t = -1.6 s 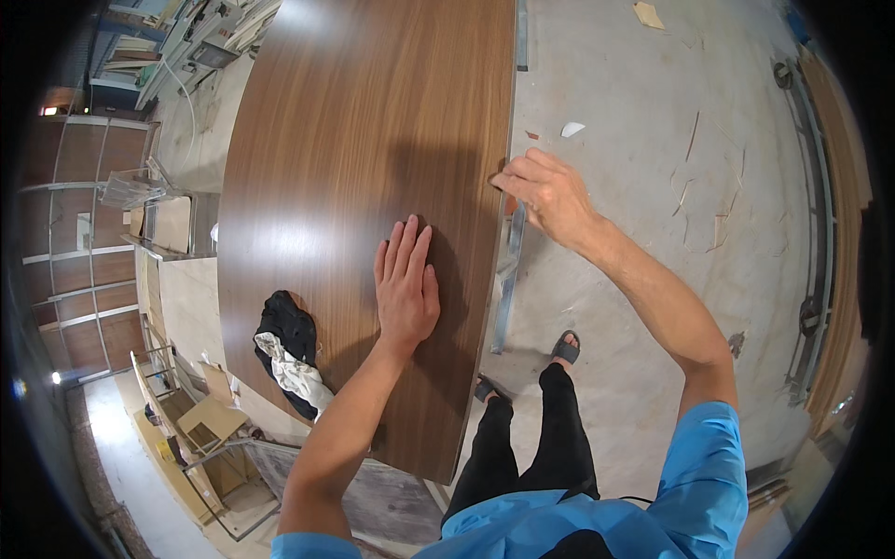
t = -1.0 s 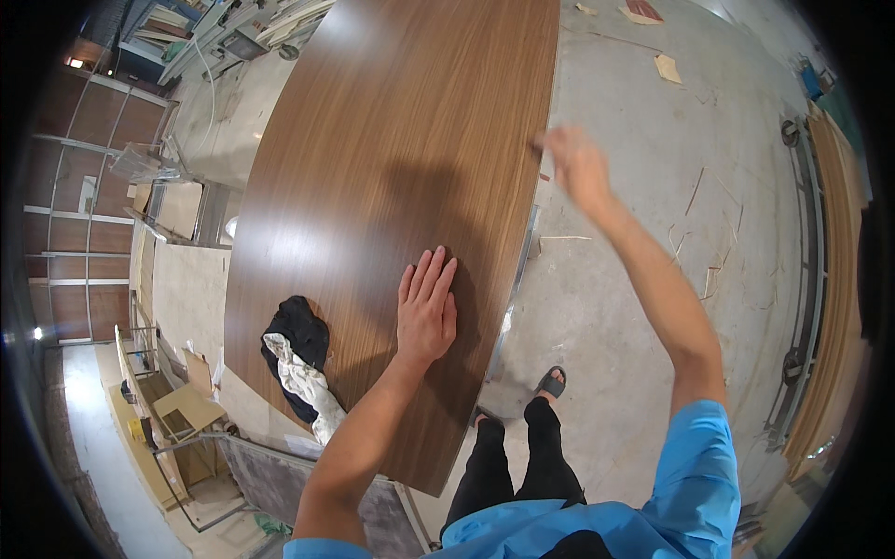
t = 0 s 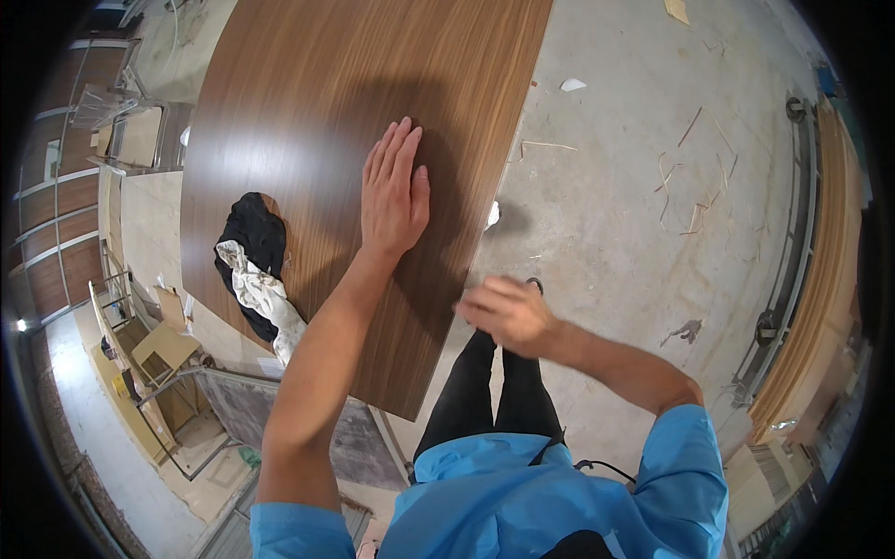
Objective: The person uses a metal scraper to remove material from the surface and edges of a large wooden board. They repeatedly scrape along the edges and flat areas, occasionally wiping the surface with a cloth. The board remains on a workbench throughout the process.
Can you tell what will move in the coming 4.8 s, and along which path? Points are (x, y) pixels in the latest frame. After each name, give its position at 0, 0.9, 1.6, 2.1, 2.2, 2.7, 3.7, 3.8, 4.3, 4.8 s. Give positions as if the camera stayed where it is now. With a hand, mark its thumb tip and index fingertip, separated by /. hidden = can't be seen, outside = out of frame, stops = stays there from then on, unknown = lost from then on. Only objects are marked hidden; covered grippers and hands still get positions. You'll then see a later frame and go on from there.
metal scraper blade: (460, 303) (534, 49) outside outside outside outside (594, 142) (577, 42) (545, 88) (542, 76)
left hand: (421, 170)/(417, 128) (477, 19)/outside (451, 29)/(456, 2) (450, 32)/(454, 6) (450, 32)/(453, 6) (453, 35)/(456, 7) outside (503, 22)/outside (428, 131)/(416, 91) (428, 129)/(419, 91)
right hand: (488, 307)/(467, 289) (543, 82)/(540, 68) outside outside outside outside (598, 149)/(595, 141) (586, 65)/(584, 58) (550, 85)/(537, 69) (556, 71)/(545, 55)

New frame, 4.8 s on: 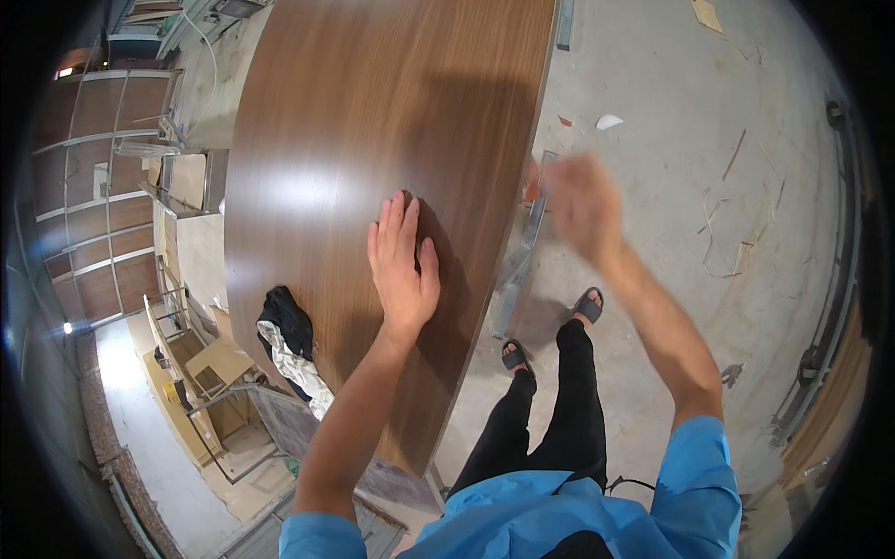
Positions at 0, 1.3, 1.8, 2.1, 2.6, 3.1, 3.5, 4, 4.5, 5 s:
metal scraper blade: (540, 173) (417, 469) (417, 475) (467, 448) (468, 478) (423, 459) (396, 444) (435, 469) (409, 453) (452, 479)
white cloth rag: (296, 366) (337, 341) (316, 319) (347, 338) (347, 338) (311, 330) (321, 292) (329, 288) stops
left hand: (424, 242)/(413, 202) (319, 316)/(300, 292) (330, 299)/(317, 276) (423, 421)/(437, 416) (413, 445)/(441, 450) (376, 406)/(396, 398) (397, 376)/(419, 369) (405, 371)/(423, 359) stops
right hand: (557, 164)/(541, 148) (446, 472)/(432, 464) (440, 480)/(424, 477) (470, 455)/(469, 453) (466, 481)/(467, 481) (428, 461)/(427, 470) (411, 459)/(409, 460) (420, 474)/(424, 475) (407, 463)/(408, 462) (442, 477)/(444, 478)

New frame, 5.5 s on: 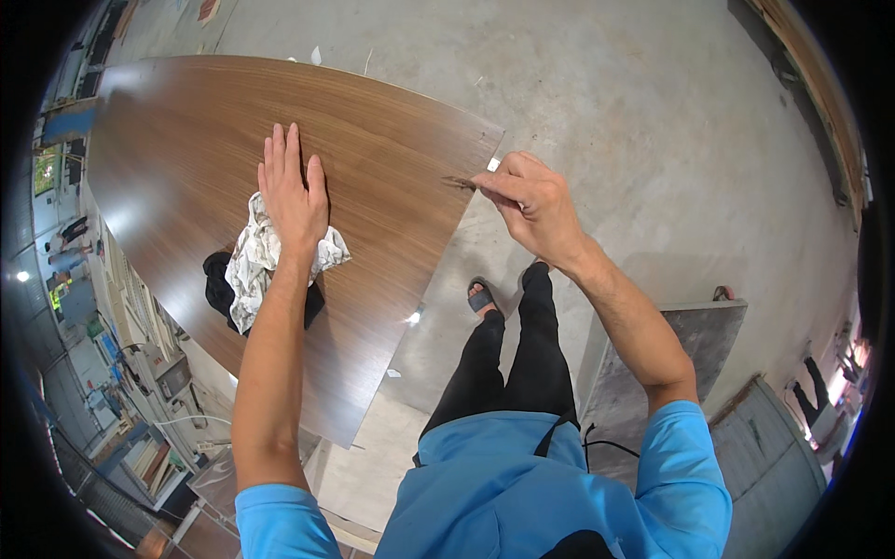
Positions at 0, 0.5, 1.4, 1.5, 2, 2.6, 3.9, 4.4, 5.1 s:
metal scraper blade: (463, 182) (492, 120) (527, 93) (463, 161) (485, 123) (511, 134) (487, 126) (485, 116) (491, 126)
white cloth rag: (259, 252) (258, 252) (258, 254) (258, 254) (260, 251) (263, 249) (273, 241) (276, 239) (278, 235)
right hand: (506, 160)/(489, 147) (517, 137)/(501, 121) (536, 124)/(526, 105) (502, 156)/(488, 140) (508, 137)/(498, 123) (507, 140)/(500, 127) (500, 146)/(487, 130) (501, 132)/(486, 121) (504, 139)/(498, 127)

